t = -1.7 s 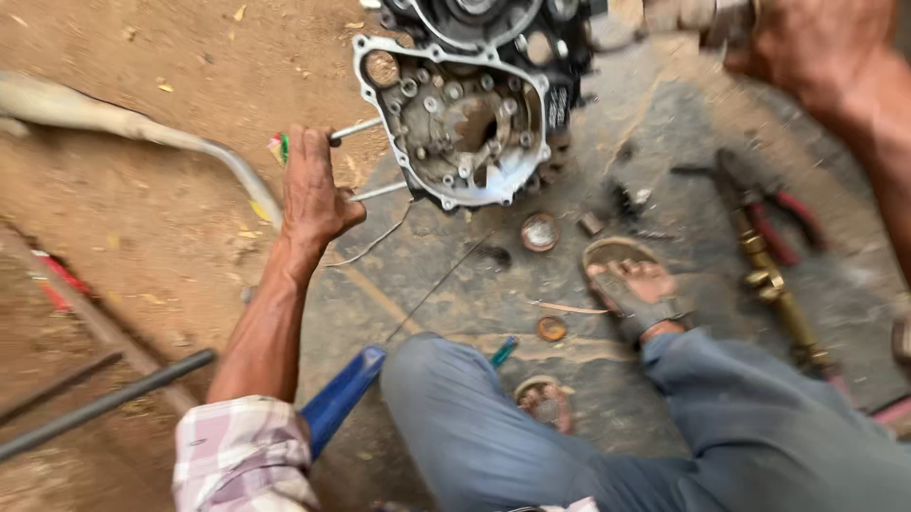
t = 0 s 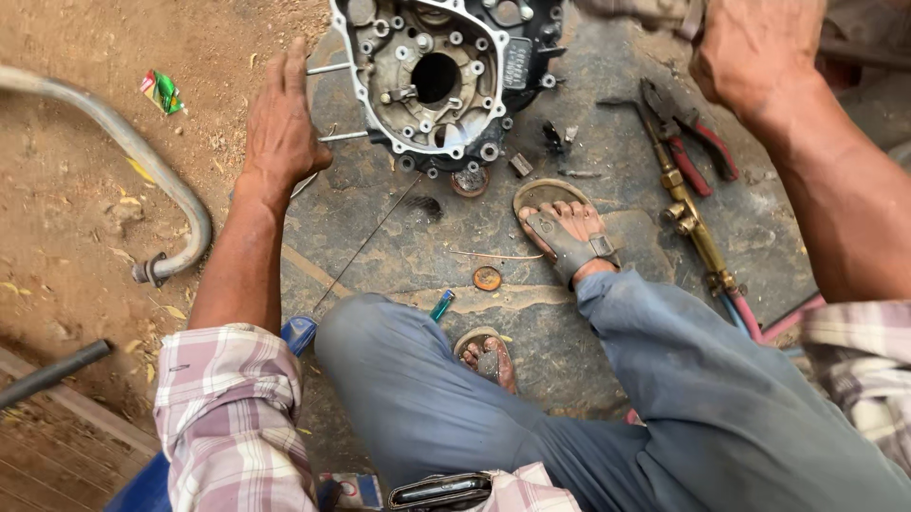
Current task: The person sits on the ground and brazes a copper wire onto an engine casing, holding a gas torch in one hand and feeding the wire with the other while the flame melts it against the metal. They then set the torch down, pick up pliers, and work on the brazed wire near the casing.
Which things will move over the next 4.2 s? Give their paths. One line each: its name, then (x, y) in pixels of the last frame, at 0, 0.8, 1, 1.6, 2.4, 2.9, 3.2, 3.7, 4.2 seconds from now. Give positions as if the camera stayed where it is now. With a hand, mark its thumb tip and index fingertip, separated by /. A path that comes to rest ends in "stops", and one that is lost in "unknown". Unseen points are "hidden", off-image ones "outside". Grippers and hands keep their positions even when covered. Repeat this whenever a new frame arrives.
engine casing: (444, 74) (454, 95) stops
phone in brown flip case: (441, 492) (441, 492) (470, 494) outside (538, 403) (529, 394) (531, 373) (533, 379) (537, 384)
left hand: (333, 151)/outside (376, 363)/(338, 293) outside/(441, 497) outside outside/(463, 469) (408, 499)/(458, 391) (409, 501)/(459, 391) outside/(455, 398) outside/(454, 406)

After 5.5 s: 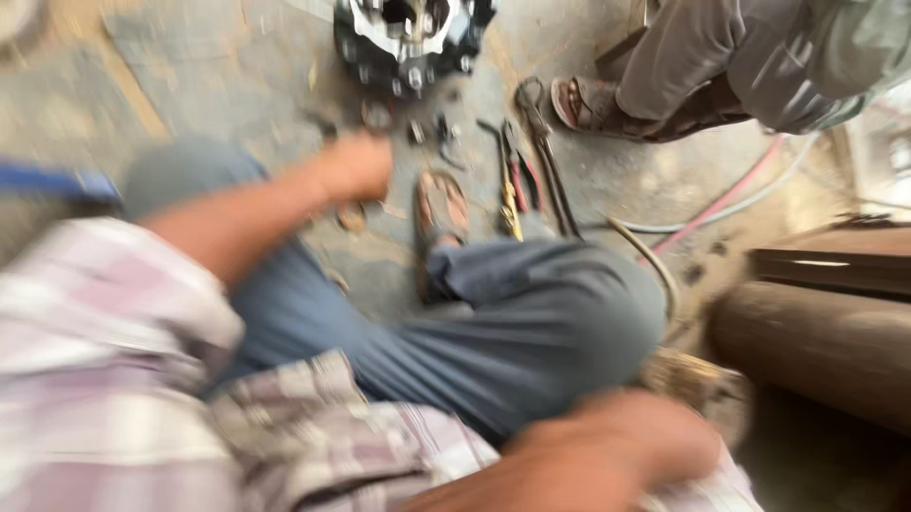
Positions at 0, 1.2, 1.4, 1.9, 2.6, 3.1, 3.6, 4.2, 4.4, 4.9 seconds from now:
red-handled pliers: (518, 162) (519, 171) (517, 178) (588, 191) (506, 209) (497, 215) (502, 219) (471, 249) (483, 241) (501, 246)
small silvery metal piece: hidden hidden hidden (482, 130) (449, 110) (458, 132) (463, 146) (444, 164) (434, 145) (452, 146)
left hand: (372, 184)/(375, 173) (461, 138)/(466, 132) (469, 121)/(472, 117) (479, 158)/(482, 148) (441, 151)/(443, 138) (455, 171)/(456, 165) (462, 183)/(464, 177) (444, 179)/(447, 187) (429, 163)/(439, 168) (442, 178)/(450, 161)
right hand: outside (497, 183)/(528, 174) (499, 180)/(517, 192) (571, 243)/(575, 219) (516, 233)/(512, 210) (505, 238)/(509, 206) (504, 247)/(510, 221) (465, 272)/(474, 247) (467, 257)/(466, 245) (501, 280)/(506, 244)

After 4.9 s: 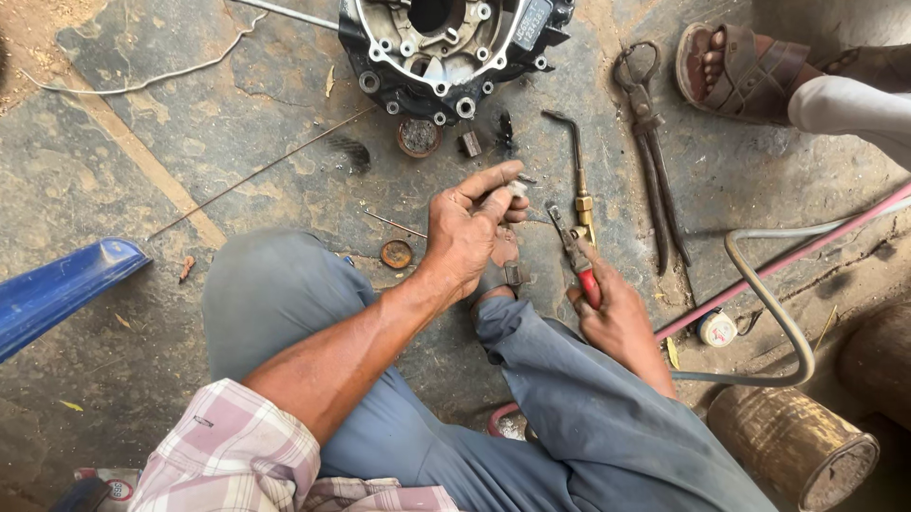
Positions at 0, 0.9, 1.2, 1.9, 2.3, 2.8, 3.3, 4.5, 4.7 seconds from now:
red-handled pliers: (576, 257) (567, 252) (565, 253) (569, 252) (581, 255) (575, 253) (567, 260) (592, 234) (441, 137)
small silvery metal piece: (520, 186) (512, 195) (516, 194) (531, 200) (530, 195) (524, 189) (528, 205) (702, 184) (586, 63)
left hand: (506, 192)/(516, 165) (506, 198)/(503, 193) (507, 197)/(507, 193) (525, 208)/(523, 196) (517, 200)/(530, 184) (522, 199)/(528, 170) (523, 210)/(530, 191) (535, 325)/(544, 267) (362, 225)/(390, 157)
right hand: (575, 299)/(583, 251) (563, 282)/(580, 234) (556, 285)/(575, 235) (558, 284)/(574, 234) (572, 289)/(576, 250) (558, 289)/(569, 236) (558, 293)/(575, 229) (572, 272)/(583, 233) (573, 262)/(597, 236)

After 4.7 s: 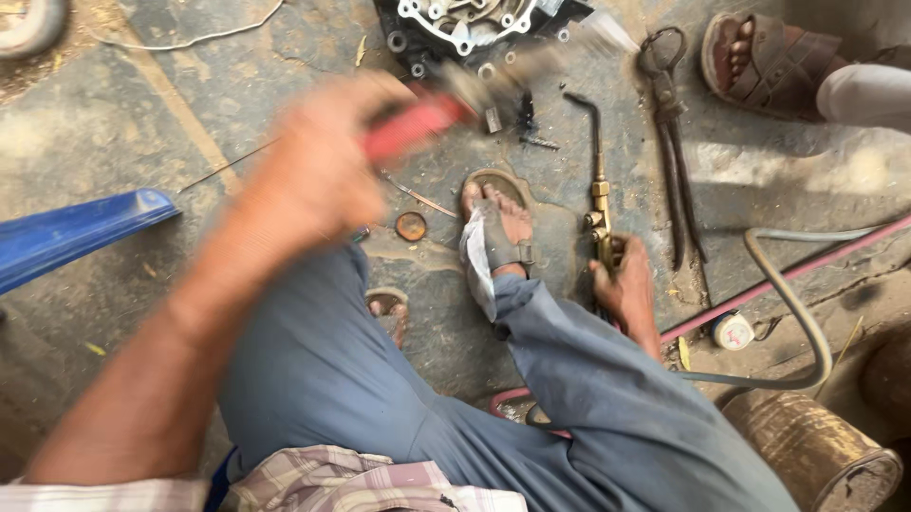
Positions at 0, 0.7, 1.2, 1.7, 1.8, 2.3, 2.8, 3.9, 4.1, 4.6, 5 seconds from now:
red-handled pliers: (463, 102) (408, 50) (370, 68) (353, 59) (354, 60) (324, 21) (393, 48) (394, 73) (396, 76) (394, 77) (388, 74)
small silvery metal piece: (609, 31) hidden hidden hidden hidden hidden hidden (480, 26) (483, 32) (484, 33) (476, 28)
brass gas torch: (601, 193) (649, 252) (575, 246) (581, 245) (580, 245) (671, 229) (646, 183) (583, 181) stops
left hand: (380, 184)/(412, 119) (323, 82)/(319, 43) (330, 84)/(315, 31) (320, 79)/(294, 16) (319, 84)/(291, 17) (299, 100)/(218, 29) (331, 96)/(319, 22) (348, 143)/(335, 67) (346, 144)/(337, 63) (341, 144)/(335, 61) (339, 142)/(333, 59)
right hand: (588, 255)/(614, 230) (633, 301)/(622, 302) (561, 286)/(569, 308) (564, 276)/(568, 294) (565, 277)/(568, 293) (641, 272)/(635, 261) (621, 223)/(615, 233) (563, 232)/(569, 249) (570, 219)/(564, 228) (566, 219)/(568, 238) (566, 219)/(567, 235)

